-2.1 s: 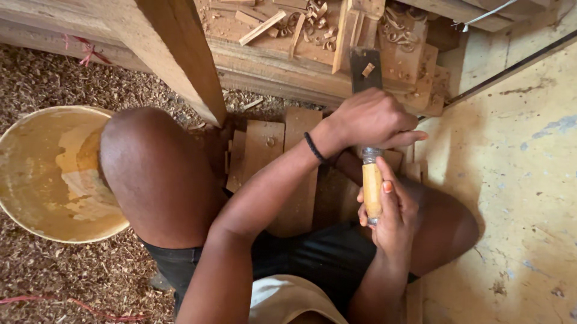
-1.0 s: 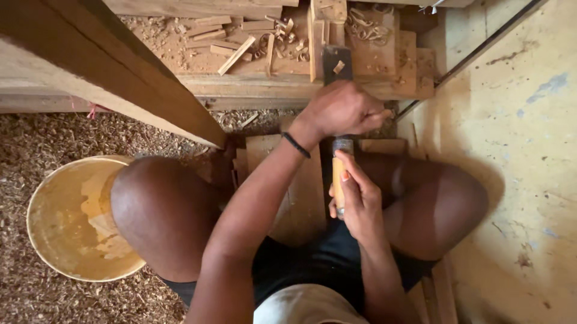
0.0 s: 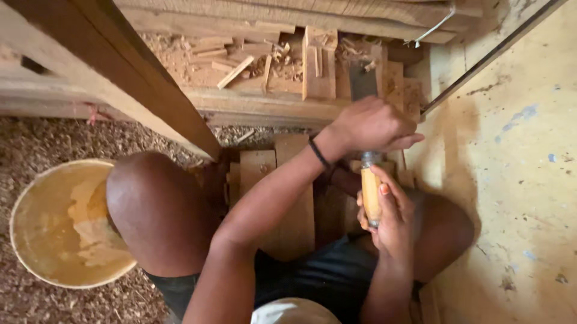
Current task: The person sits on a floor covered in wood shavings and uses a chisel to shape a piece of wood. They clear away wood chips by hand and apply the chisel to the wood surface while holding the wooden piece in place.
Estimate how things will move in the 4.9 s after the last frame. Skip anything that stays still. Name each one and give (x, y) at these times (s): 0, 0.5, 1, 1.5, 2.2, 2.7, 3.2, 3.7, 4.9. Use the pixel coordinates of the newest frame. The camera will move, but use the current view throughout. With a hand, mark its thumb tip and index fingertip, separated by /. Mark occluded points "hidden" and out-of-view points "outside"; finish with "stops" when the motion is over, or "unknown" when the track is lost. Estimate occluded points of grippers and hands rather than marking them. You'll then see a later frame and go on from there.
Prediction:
wide chisel with wooden handle: (368, 142) (352, 155) (350, 149) (345, 150) (334, 124) (361, 142) (352, 150) (347, 145) (369, 126)
left hand: (418, 138)/(390, 136) (401, 142)/(378, 143) (397, 136)/(373, 139) (390, 131)/(370, 133) (377, 107)/(366, 109) (407, 131)/(387, 134) (397, 131)/(376, 136) (387, 121)/(374, 124) (363, 110)/(351, 103)
right hand: (385, 187)/(370, 169) (374, 193)/(362, 175) (373, 190)/(361, 173) (357, 191)/(344, 177) (340, 168)/(328, 160) (370, 193)/(381, 162) (371, 192)/(371, 167) (363, 189)/(365, 164) (383, 164)/(383, 141)

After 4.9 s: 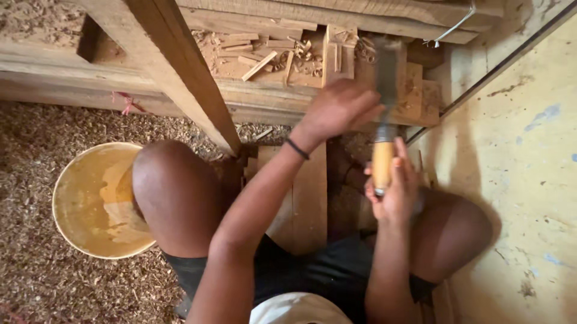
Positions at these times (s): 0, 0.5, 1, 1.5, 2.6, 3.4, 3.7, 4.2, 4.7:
wide chisel with wooden handle: (385, 121) (378, 146) (366, 145) (363, 144) (368, 145) (382, 158) (376, 155) (367, 146) (366, 146)
left hand: (380, 105)/(368, 98) (340, 81)/(331, 58) (340, 84)/(334, 58) (345, 81)/(327, 48) (342, 75)/(339, 57) (362, 83)/(340, 33) (418, 154)/(412, 127) (408, 141)/(384, 134) (407, 133)/(380, 132)
right hand: (398, 158)/(399, 137) (379, 188)/(390, 164) (367, 188)/(374, 165) (361, 186)/(361, 171) (364, 186)/(378, 165) (386, 201)/(397, 178) (393, 201)/(394, 178) (390, 190)/(386, 170) (387, 188)/(383, 168)

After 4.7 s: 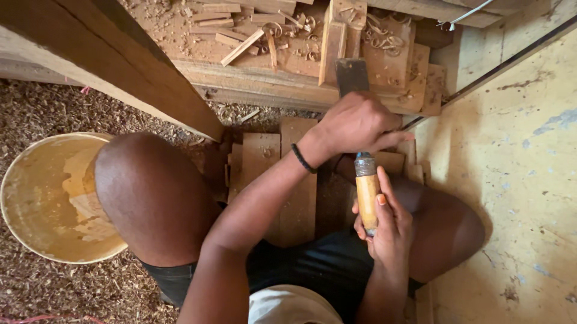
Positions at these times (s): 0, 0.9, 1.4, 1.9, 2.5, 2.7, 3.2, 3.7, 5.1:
wide chisel with wooden handle: (362, 146) (351, 112) (381, 149) (373, 148) (373, 149) (374, 148) (373, 147) (372, 145) (357, 145)
left hand: (409, 138)/(379, 132) (399, 100)/(383, 96) (432, 144)/(399, 138) (421, 141)/(389, 137) (420, 143)/(388, 139) (421, 142)/(389, 138) (420, 140)/(388, 136) (420, 140)/(387, 136) (408, 136)/(377, 131)
right hand: (382, 194)/(378, 169) (360, 161)/(365, 135) (398, 202)/(399, 172) (394, 198)/(392, 170) (397, 197)/(393, 170) (397, 198)/(394, 171) (398, 196)/(393, 169) (396, 195)/(391, 167) (367, 196)/(370, 168)

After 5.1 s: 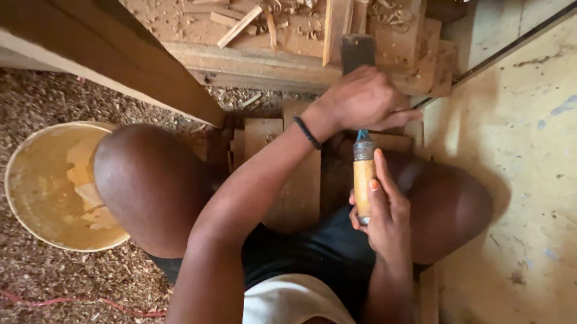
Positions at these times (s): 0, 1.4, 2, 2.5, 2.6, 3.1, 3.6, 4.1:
wide chisel with wooden handle: (362, 129) (387, 137) (373, 128) (379, 130) (379, 130) (377, 130) (376, 129) (370, 130)
left hand: (416, 118)/(383, 113) (441, 127)/(408, 123) (429, 118)/(395, 115) (436, 122)/(399, 118) (434, 121)/(399, 117) (432, 121)/(397, 117) (434, 119)/(396, 117) (429, 106)/(399, 105)
right hand: (372, 181)/(376, 151) (409, 189)/(406, 159) (393, 180)/(392, 150) (402, 184)/(398, 154) (402, 183)/(398, 153) (401, 181)/(397, 152) (402, 181)/(397, 151) (387, 182)/(387, 151)

